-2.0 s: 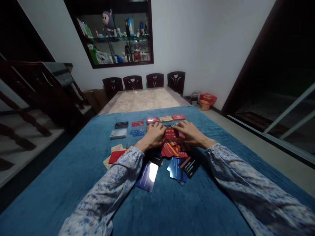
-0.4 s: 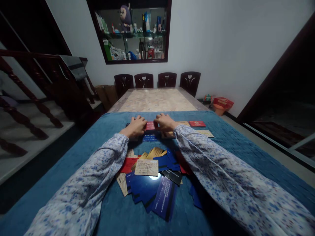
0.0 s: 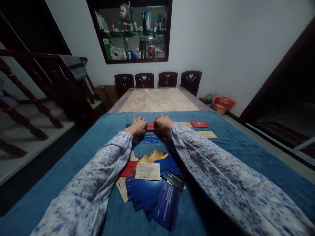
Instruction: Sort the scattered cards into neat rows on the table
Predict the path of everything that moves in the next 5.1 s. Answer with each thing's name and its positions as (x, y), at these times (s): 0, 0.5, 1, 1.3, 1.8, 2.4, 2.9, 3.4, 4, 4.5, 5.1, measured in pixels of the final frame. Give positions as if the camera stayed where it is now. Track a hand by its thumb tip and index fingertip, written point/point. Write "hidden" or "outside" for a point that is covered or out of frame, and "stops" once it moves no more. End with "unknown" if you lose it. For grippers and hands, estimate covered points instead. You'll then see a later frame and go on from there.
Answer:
red card with white text: hidden hidden hidden hidden hidden hidden hidden (191, 149) (197, 150) (198, 151) (199, 148)
left hand: (144, 130)/(146, 129) (144, 130)/(146, 130) (144, 130)/(146, 130) (145, 130)/(146, 130) (145, 130)/(147, 130) (147, 127)/(147, 127) (154, 130)/(156, 132) (172, 141)/(177, 141) (186, 150)/(192, 151) (188, 152)/(193, 152) (193, 152)/(194, 151)
right hand: (156, 130)/(156, 127) (156, 130)/(155, 128) (156, 130)/(155, 128) (155, 129)/(155, 128) (155, 129)/(155, 127) (164, 123)/(163, 124) (179, 129)/(178, 130) (197, 143)/(197, 143) (202, 151)/(200, 150) (198, 159)/(201, 154) (204, 157)/(202, 151)

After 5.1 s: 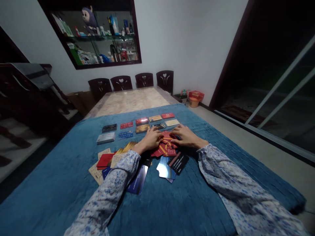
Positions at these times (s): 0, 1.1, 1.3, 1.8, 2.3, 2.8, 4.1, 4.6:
red card with white text: (167, 136) (167, 134) (167, 134) (167, 133) (167, 133) (167, 133) (159, 133) (145, 132)
left hand: (162, 140)/(164, 139) (158, 135)/(165, 132) (157, 136)/(165, 130) (157, 137)/(163, 129) (158, 137)/(163, 129) (161, 139)/(163, 128) (153, 140)/(155, 134) (139, 137)/(141, 132)
right hand: (169, 141)/(170, 138) (173, 131)/(169, 129) (173, 131)/(169, 129) (173, 134)/(168, 128) (172, 136)/(168, 128) (172, 137)/(168, 127) (165, 138)/(161, 130) (152, 135)/(150, 130)

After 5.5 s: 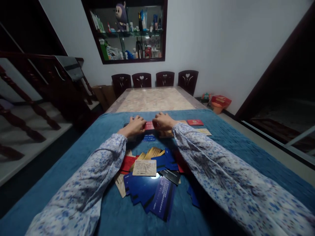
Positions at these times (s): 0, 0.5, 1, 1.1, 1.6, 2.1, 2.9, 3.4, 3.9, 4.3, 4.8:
left hand: (145, 130)/(146, 127) (143, 129)/(144, 128) (141, 130)/(144, 129) (141, 129)/(143, 130) (141, 130)/(142, 130) (142, 130)/(143, 130) (144, 124)/(144, 126) (152, 130)/(155, 132) (166, 140)/(170, 141) (181, 147)/(183, 148) (181, 149)/(188, 151)
right hand: (156, 129)/(155, 125) (154, 129)/(153, 125) (153, 129)/(153, 126) (153, 129)/(153, 126) (153, 128)/(153, 127) (153, 128)/(152, 126) (165, 119)/(164, 121) (178, 128)/(179, 130) (191, 143)/(192, 143) (190, 153)/(195, 151) (195, 153)/(198, 153)

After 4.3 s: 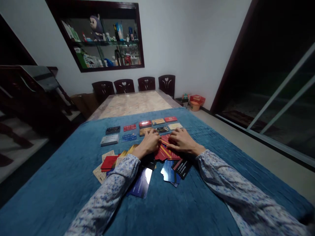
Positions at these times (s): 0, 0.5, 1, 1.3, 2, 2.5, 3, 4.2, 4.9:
red card with white text: (165, 141) (168, 140) (172, 140) (172, 138) (173, 136) (172, 135) (172, 136) (171, 137) (162, 136)
left hand: (159, 142)/(161, 143) (159, 144)/(165, 145) (166, 140)/(170, 141) (165, 138)/(169, 138) (162, 140)/(168, 132) (162, 140)/(168, 132) (164, 141)/(167, 133) (164, 142)/(166, 136) (154, 143)/(157, 137)
right hand: (166, 146)/(171, 143) (170, 145)/(173, 145) (176, 139)/(177, 142) (177, 136)/(176, 137) (178, 137)/(174, 132) (179, 138)/(173, 131) (178, 139)/(174, 130) (176, 141)/(173, 133) (169, 141)/(166, 134)

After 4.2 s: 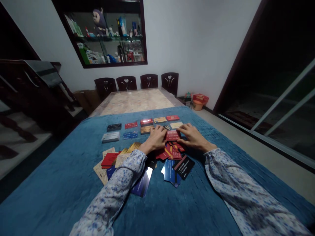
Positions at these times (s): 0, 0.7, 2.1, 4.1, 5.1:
red card with white text: (172, 136) (163, 135) (131, 127) (129, 126) (131, 125)
left hand: (165, 140)/(167, 134) (154, 141)/(158, 135) (127, 135)/(131, 131) (126, 132)/(128, 130) (125, 129)/(127, 128)
right hand: (177, 140)/(175, 132) (170, 140)/(167, 133) (141, 133)/(140, 129) (137, 128)/(135, 127) (135, 126)/(135, 124)

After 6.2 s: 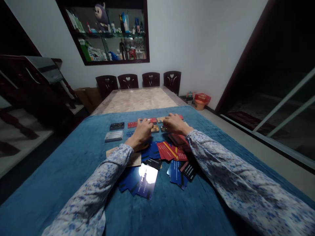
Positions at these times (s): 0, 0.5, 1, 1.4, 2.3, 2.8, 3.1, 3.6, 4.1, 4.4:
red card with yellow stripe: hidden (174, 139) (175, 139) (177, 141) (181, 139) (180, 138) stops
left hand: (149, 130)/(152, 131) (156, 135)/(161, 134) (166, 143)/(176, 136) (171, 143)/(179, 139) (175, 142)/(180, 141) (176, 142)/(177, 144) (177, 142)/(175, 144) (177, 142)/(175, 144) (176, 142)/(175, 145) (174, 137)/(174, 140)
right hand: (165, 125)/(164, 126) (179, 135)/(179, 133) (177, 139)/(179, 137) (176, 145)/(179, 140) (188, 145)/(184, 142) (184, 144)/(184, 142) (185, 143)/(184, 142) (184, 142)/(183, 143) (183, 139)/(186, 143) (186, 137)/(184, 140)

